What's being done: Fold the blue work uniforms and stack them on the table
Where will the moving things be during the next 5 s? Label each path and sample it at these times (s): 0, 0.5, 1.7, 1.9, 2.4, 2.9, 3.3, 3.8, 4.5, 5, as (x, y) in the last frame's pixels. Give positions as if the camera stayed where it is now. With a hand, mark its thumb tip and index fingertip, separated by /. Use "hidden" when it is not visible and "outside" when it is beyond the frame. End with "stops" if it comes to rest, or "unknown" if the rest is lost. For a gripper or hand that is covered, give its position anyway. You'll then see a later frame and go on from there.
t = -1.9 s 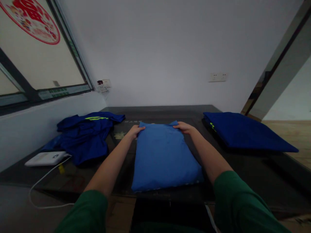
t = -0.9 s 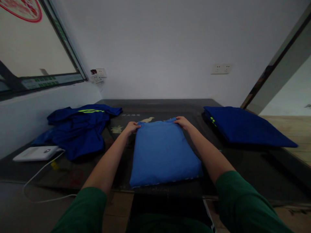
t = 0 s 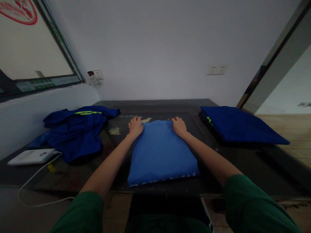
folded light blue uniform: (160, 151) (160, 151) (160, 151) (160, 151) (160, 151) (160, 151) (160, 151) (160, 151) (169, 144) (235, 109)
left hand: (143, 125)/(143, 118) (157, 132)/(157, 126) (163, 154)/(166, 146) (164, 162)/(168, 152) (152, 167)/(156, 155) (160, 173)/(163, 158) (152, 181)/(156, 165) (130, 140)/(132, 138) (150, 133)/(150, 133) (202, 100)/(204, 102)
right hand: (172, 123)/(170, 120) (164, 132)/(163, 126) (167, 143)/(162, 136) (167, 155)/(162, 146) (177, 155)/(175, 145) (163, 170)/(160, 157) (174, 175)/(167, 161) (188, 142)/(186, 136) (185, 140)/(179, 134) (254, 107)/(247, 104)

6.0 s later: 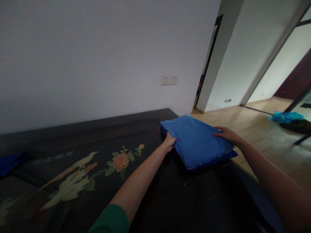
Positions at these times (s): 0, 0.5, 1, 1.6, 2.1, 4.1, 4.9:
folded light blue uniform: (197, 140) (197, 140) (193, 140) (188, 141) (208, 188) stops
left hand: (179, 139)/(172, 128) (180, 141)/(170, 129) (177, 139)/(167, 126) (163, 138)/(160, 125) outside unknown
right hand: (211, 133)/(211, 130) (211, 135)/(212, 133) (200, 124)/(199, 121) (201, 123)/(202, 120) (171, 178)/(164, 174) outside outside/(114, 208)

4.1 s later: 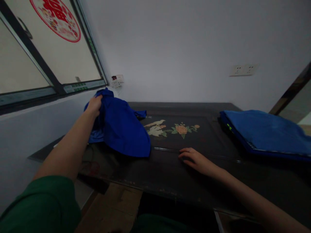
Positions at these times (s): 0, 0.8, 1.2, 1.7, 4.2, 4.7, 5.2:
dark blue shirt with reflective stripes: hidden (175, 146) (176, 152) (175, 158) hidden hidden (177, 58)
right hand: (184, 161)/(179, 159) (204, 140)/(195, 136) (204, 159)/(197, 145) (190, 164)/(178, 156) unknown

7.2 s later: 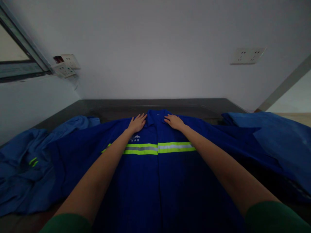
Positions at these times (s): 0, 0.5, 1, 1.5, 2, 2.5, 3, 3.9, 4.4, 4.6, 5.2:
dark blue shirt with reflective stripes: (159, 175) (159, 175) (160, 181) (160, 185) (159, 189) (155, 202) (155, 205) (154, 220) (155, 218) (155, 218) (157, 208)
left hand: (145, 120)/(147, 114) (126, 121)/(131, 117) (59, 161)/(57, 147) (53, 152)/(48, 143) (68, 151)/(57, 142) (59, 144)/(50, 132) (79, 167)/(84, 156) outside (49, 209)/(57, 207) (80, 171)/(77, 177) (80, 172)/(81, 164)
right hand: (165, 119)/(165, 116) (164, 121)/(162, 117) (134, 184)/(131, 165) (133, 185)/(131, 165) (132, 180)/(130, 163) unknown

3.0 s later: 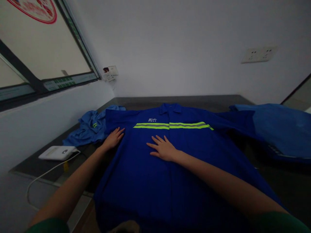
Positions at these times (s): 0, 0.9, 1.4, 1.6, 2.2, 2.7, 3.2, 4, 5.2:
dark blue shirt with reflective stripes: (171, 154) (170, 160) (170, 159) (170, 159) (171, 159) (171, 160) (170, 161) (168, 170) (169, 164)
left hand: (123, 134)/(125, 130) (113, 157)/(113, 156) (119, 143)/(118, 147) (127, 133)/(125, 137) (125, 136)/(125, 133) (123, 134)/(123, 130) (116, 144)/(117, 140) (93, 202)/(96, 193) (133, 222)/(131, 216)
right hand: (151, 151)/(147, 142) (150, 154)/(147, 145) (153, 154)/(151, 145) (153, 159)/(151, 148) (159, 165)/(154, 152) (160, 202)/(153, 176) (159, 193)/(153, 172) outside/(140, 224) outside

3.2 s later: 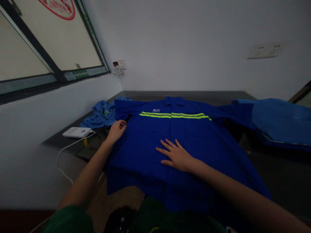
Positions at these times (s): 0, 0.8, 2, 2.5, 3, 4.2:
left hand: (125, 127)/(125, 125) (108, 167)/(110, 164) (138, 188)/(137, 186) (164, 199)/(163, 193) (169, 201)/(168, 191) (173, 150)/(170, 140)
right hand: (161, 164)/(156, 149) (158, 193)/(145, 183) (203, 232)/(195, 229) (181, 215)/(174, 207) (178, 205)/(181, 222) (253, 215)/(248, 221)

